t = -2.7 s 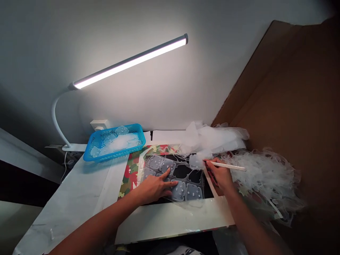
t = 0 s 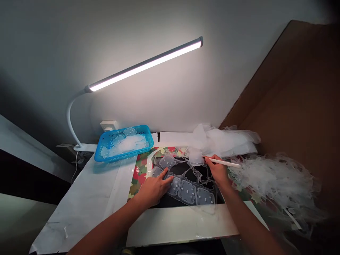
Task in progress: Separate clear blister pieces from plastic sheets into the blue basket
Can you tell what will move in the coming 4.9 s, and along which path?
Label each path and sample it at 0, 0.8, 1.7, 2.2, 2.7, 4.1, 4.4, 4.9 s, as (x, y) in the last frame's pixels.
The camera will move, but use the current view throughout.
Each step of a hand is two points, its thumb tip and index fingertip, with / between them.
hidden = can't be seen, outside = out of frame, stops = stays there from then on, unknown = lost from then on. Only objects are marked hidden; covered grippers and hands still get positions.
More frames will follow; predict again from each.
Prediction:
white pen-like craft knife: (223, 163) (194, 161) (207, 203) (203, 179) (179, 176) (190, 160) (192, 157) (208, 166)
clear blister piece: (195, 158) (176, 178) (160, 159) hidden hidden hidden hidden hidden
clear blister piece: (167, 162) (167, 162) (167, 162) (167, 162) (167, 170) (172, 174) (170, 171) (170, 172)
left hand: (168, 184)/(171, 178) (176, 174)/(174, 175) (156, 150)/(155, 153) (154, 164)/(157, 159) (164, 189)/(168, 182) (174, 171)/(173, 172) (168, 167)/(167, 172) (169, 167)/(169, 167)
right hand: (203, 158)/(203, 162) (182, 165)/(187, 168) (188, 196)/(189, 199) (186, 180)/(186, 184) (169, 177)/(170, 179) (176, 164)/(180, 167) (180, 158)/(183, 163) (191, 164)/(192, 168)

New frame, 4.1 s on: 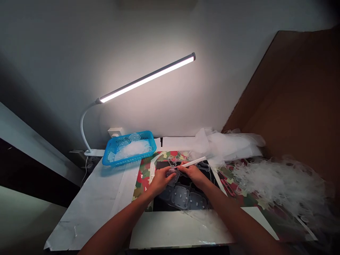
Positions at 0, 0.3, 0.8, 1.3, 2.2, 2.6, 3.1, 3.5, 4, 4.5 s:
white pen-like craft knife: (192, 163) (194, 161) (209, 170) (238, 184) (223, 204) (218, 209) (264, 196) (240, 196) (228, 181) (228, 185)
clear die-cut plastic sheet: (185, 186) (184, 184) (184, 184) (187, 185) (185, 177) (184, 178) (184, 176) (181, 172) (183, 171) (185, 173)
clear blister piece: (198, 202) (198, 202) (198, 202) (198, 202) (198, 202) (198, 202) (229, 181) (213, 193) (220, 186) (193, 194)
left hand: (176, 174)/(175, 176) (170, 170)/(169, 175) (170, 170)/(171, 170) (164, 157)/(162, 152) (188, 216)/(199, 202) (189, 218)/(200, 204) (191, 219)/(199, 204) (207, 185)/(201, 188) (200, 185)/(198, 188) (184, 187)/(188, 183)
right hand: (177, 167)/(182, 171) (182, 162)/(186, 166) (193, 167)/(194, 172) (215, 179)/(217, 184) (205, 201)/(207, 206) (202, 203)/(204, 207) (230, 183)/(229, 188) (213, 189)/(216, 196) (214, 179)/(213, 183) (210, 180)/(212, 185)

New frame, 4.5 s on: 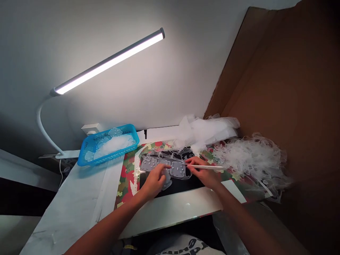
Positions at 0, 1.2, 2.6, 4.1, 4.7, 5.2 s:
white pen-like craft knife: (206, 167) (217, 160) (211, 158) (211, 175) (210, 176) (208, 174)
clear die-cut plastic sheet: (167, 162) (169, 161) (174, 159) (168, 162) stops
clear blister piece: (178, 169) (193, 154) (169, 174) (175, 180) (176, 182) hidden
left hand: (167, 175)/(171, 171) (166, 187)/(175, 180) (165, 169)/(162, 171) (167, 181)/(164, 182) (169, 187)/(165, 188) (121, 137)/(120, 138)
right hand: (190, 165)/(192, 169) (198, 157)/(197, 160) (192, 161)/(196, 166) (189, 175)/(192, 180) (189, 177)/(193, 181) (186, 173)/(186, 176)

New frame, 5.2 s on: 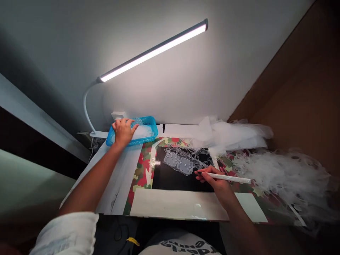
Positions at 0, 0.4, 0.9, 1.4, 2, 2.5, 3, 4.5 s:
white pen-like craft knife: (227, 178) (201, 171) (199, 174) (198, 175) (230, 170) (214, 158) (207, 157) (213, 184)
clear die-cut plastic sheet: (185, 159) (183, 157) (183, 156) (181, 155) (190, 160) (192, 158) (191, 158) (195, 162)
clear blister piece: (185, 166) (185, 166) (185, 166) (185, 166) (196, 159) (187, 166) (186, 164) (177, 164)
left hand: (145, 126)/(143, 127) (179, 184)/(184, 174) (177, 183)/(182, 173) (175, 181)/(182, 173) (179, 166)/(180, 167) (188, 165)/(186, 163) (188, 162)/(183, 165) (156, 148)/(178, 150)
right hand: (203, 171)/(202, 175) (188, 168)/(190, 173) (185, 172)/(187, 175) (186, 172)/(187, 177) (209, 160)/(211, 167) (196, 157)/(199, 162) (195, 158)/(197, 162) (193, 178)/(192, 181)

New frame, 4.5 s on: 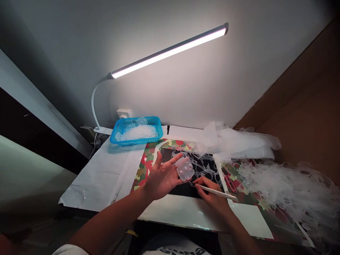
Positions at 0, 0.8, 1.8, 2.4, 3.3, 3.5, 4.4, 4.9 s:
white pen-like craft knife: (218, 193) (222, 198) (191, 178) (197, 175) (208, 169) (244, 175) outside (285, 166)
clear die-cut plastic sheet: (202, 166) (202, 166) (194, 166) (198, 172) (202, 170) (206, 171) (310, 176) hidden
clear blister piece: (177, 158) (177, 158) (177, 158) (179, 166) (183, 179) (178, 175) hidden hidden
left hand: (163, 150)/(185, 153) (172, 160)/(181, 161) (175, 183)/(179, 174) (173, 179)/(176, 175) (180, 175)/(178, 172) (177, 170)/(175, 169) (150, 121)/(145, 122) (200, 147)/(198, 147)
right hand: (197, 184)/(195, 187) (200, 193)/(201, 197) (181, 173)/(180, 177) unknown

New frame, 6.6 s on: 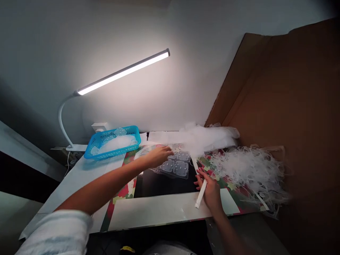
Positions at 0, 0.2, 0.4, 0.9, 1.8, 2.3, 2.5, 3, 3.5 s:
white pen-like craft knife: (201, 193) (194, 196) (190, 192) (216, 204) (205, 199) (209, 199) (212, 210) (213, 211) (215, 212)
clear die-cut plastic sheet: (171, 162) (167, 163) (165, 163) (167, 171) (165, 169) (164, 170) stops
left hand: (167, 159)/(173, 156) (144, 166)/(149, 162) (139, 163)/(142, 163) (132, 190)/(135, 187) (133, 183)/(133, 185) (128, 184)/(132, 188) (126, 193)/(129, 196) stops
right hand: (196, 175)/(195, 171) (189, 178)/(185, 173) (186, 174)/(183, 175) (203, 185)/(201, 182) (199, 183)/(198, 186) (200, 180)/(202, 187) (201, 188)/(203, 196) (202, 191)/(206, 198) (202, 192)/(205, 199)

